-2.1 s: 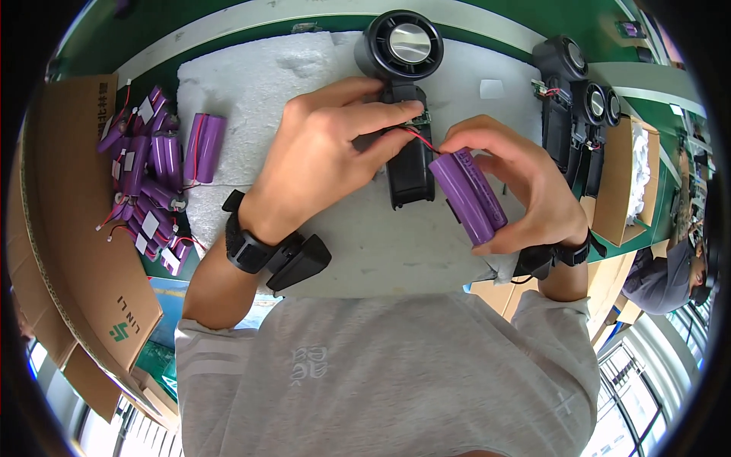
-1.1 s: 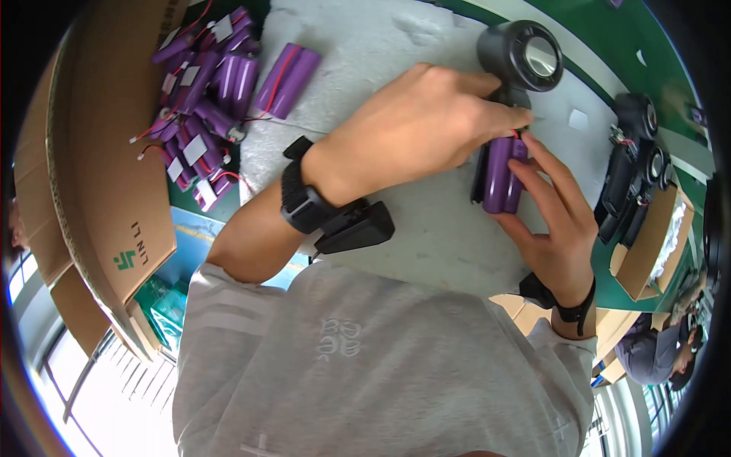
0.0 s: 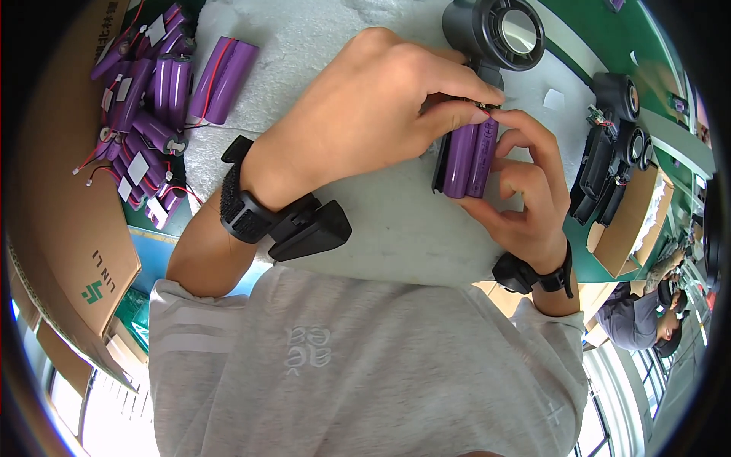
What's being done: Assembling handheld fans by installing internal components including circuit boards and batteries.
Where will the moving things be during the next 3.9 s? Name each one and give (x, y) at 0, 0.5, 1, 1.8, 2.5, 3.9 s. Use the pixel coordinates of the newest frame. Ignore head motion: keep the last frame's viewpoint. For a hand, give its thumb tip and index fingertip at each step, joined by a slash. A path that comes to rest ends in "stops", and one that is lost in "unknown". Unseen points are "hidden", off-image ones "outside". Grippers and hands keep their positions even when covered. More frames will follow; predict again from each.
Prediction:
purple battery pack: (469, 159) (470, 141) (461, 177) hidden hidden hidden
purple battery pack: (223, 80) (223, 80) (223, 80) (223, 80) (223, 80) (389, 20)
left hand: (466, 115)/(489, 97) (457, 136)/(490, 93) (450, 144)/(483, 99) (398, 35)/(409, 19) (333, 2)/outside outside
right hand: (456, 186)/(504, 186) (454, 180)/(485, 130) (452, 186)/(466, 123) (435, 80)/(436, 71) (448, 66)/(450, 61) (554, 79)/(565, 71)

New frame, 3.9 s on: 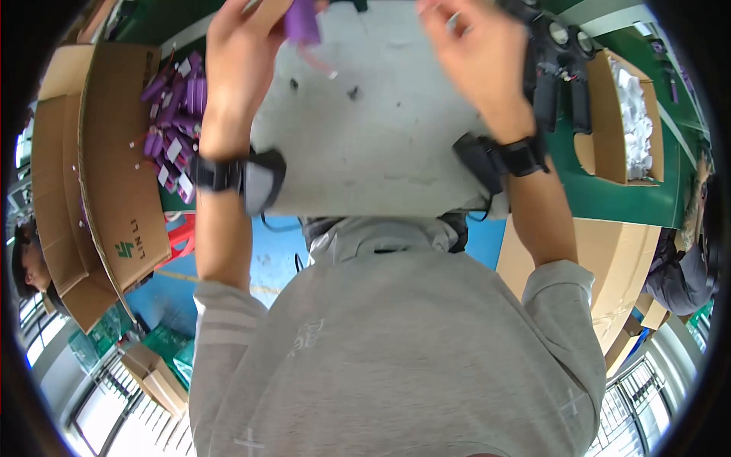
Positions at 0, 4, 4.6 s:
purple battery pack: (302, 21) hidden (347, 27)
left hand: outside outside (363, 9)/(372, 1)
right hand: (434, 11)/(440, 2) (402, 263)/(404, 259) (519, 99)/(529, 74)

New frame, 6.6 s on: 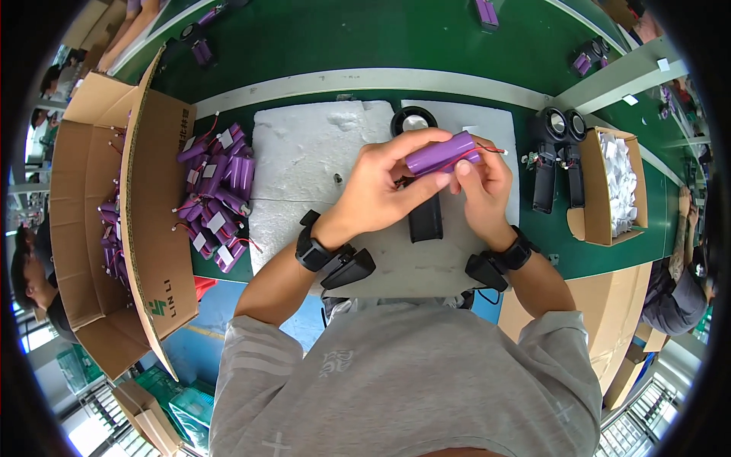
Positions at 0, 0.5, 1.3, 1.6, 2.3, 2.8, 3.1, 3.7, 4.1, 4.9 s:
purple battery pack: (442, 154) (443, 73) (566, 50) stops
purple battery pack: hidden hidden hidden (308, 155) (459, 138) (462, 132) (471, 171) (458, 173) (456, 178) (458, 168)
left hand: (446, 177)/(453, 138) (355, 135)/(344, 108) (226, 204)/(214, 193) (296, 183)/(291, 161) (405, 197)/(401, 154) (410, 172)/(412, 155) (415, 175)/(423, 165) (418, 177)/(422, 164) (414, 174)/(426, 152) (402, 175)/(413, 171)
right hand: (461, 163)/(455, 140) (488, 71)/(478, 71) (457, 127)/(448, 124) (443, 172)/(433, 148) (440, 149)/(446, 130) (460, 123)/(453, 116) (466, 136)/(462, 119) (431, 173)/(426, 137) (435, 179)/(422, 136) (433, 164)/(436, 159)

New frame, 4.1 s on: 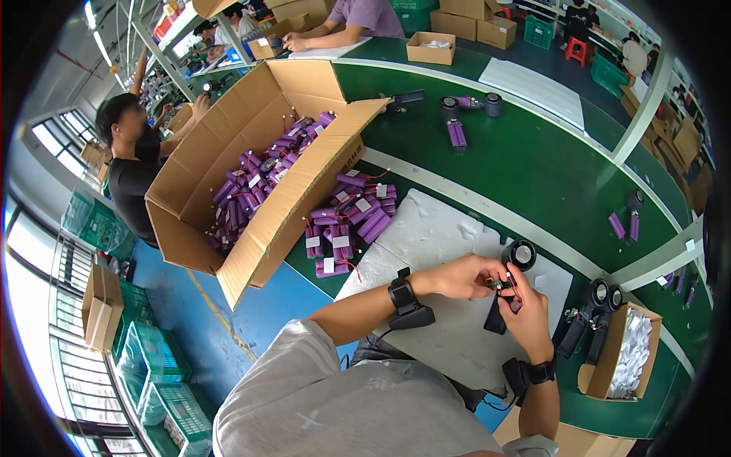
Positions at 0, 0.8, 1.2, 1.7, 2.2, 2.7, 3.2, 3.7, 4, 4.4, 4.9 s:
left hand: (489, 290)/(504, 279) (481, 288)/(491, 288) (494, 288)/(497, 285) (490, 286)/(499, 278) (484, 287)/(497, 277) (484, 286)/(496, 271) (488, 288)/(500, 274) (488, 285)/(507, 272) (489, 283)/(502, 273) (489, 285)/(499, 276) (493, 289)/(506, 273)
right hand: (501, 300)/(509, 266) (506, 289)/(509, 286) (502, 293)/(504, 287) (501, 290)/(501, 286) (498, 293)/(498, 290) (499, 292)/(500, 290) (499, 294)/(500, 292) (501, 287)/(512, 271) (501, 286)/(512, 270) (501, 286)/(510, 272) (509, 284)/(515, 275)

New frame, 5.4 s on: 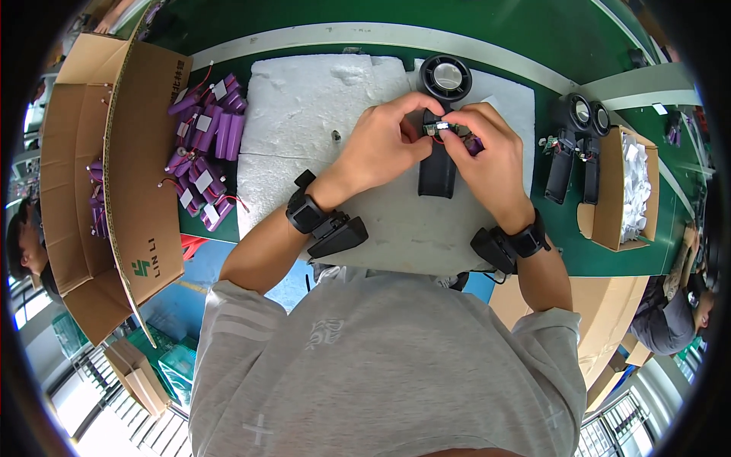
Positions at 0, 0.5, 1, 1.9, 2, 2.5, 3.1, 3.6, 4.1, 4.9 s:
black handheld fan: (441, 121) (441, 121) (441, 121) (416, 107) stops
purple battery pack: (474, 144) (474, 144) (474, 143) (463, 133) (462, 136) (454, 135) (453, 133) (454, 136) (456, 135) (460, 134)
small white adhesive backing paper: hidden hidden hidden (477, 127) (475, 132) (473, 128) (472, 128) (472, 132) (474, 128) (512, 94)
left hand: (428, 146)/(435, 118) (428, 143)/(427, 118) (435, 133)/(439, 116) (408, 126)/(429, 104) (408, 128)/(427, 106) (408, 126)/(426, 106) (406, 124)/(424, 105) (408, 130)/(427, 108) (411, 128)/(430, 106) (411, 123)/(433, 103)
right hand: (448, 131)/(450, 118) (449, 129)/(451, 115) (450, 128)/(453, 115) (477, 133)/(473, 116) (474, 128)/(474, 116) (474, 144)/(476, 134) (478, 145)/(479, 135) (479, 151)/(480, 143) (484, 139)/(488, 137) (519, 96)/(520, 94)

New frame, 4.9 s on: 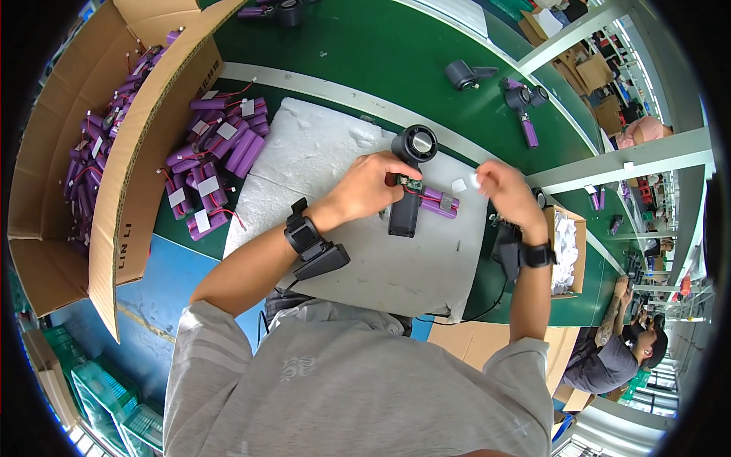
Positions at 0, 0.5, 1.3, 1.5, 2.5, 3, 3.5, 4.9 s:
purple battery pack: (440, 203) (440, 203) (440, 203) (440, 203) (436, 231) (427, 228) (406, 221) (404, 219)
black handheld fan: (469, 75) (473, 79) (495, 206) (493, 197) stops
left hand: (396, 191)/(417, 178) (399, 194)/(419, 182) (394, 190)/(416, 177) (393, 190)/(413, 176) (399, 200)/(411, 180) (401, 197)/(412, 181) (399, 193)/(413, 181) (401, 205)/(414, 186)
right hand: (480, 182)/(480, 181) (459, 89)/(468, 63) (499, 248)/(500, 222) (466, 224)/(468, 195) (444, 268)/(420, 196) (428, 261)/(419, 198) (404, 248)/(408, 202) (399, 245)/(406, 208)

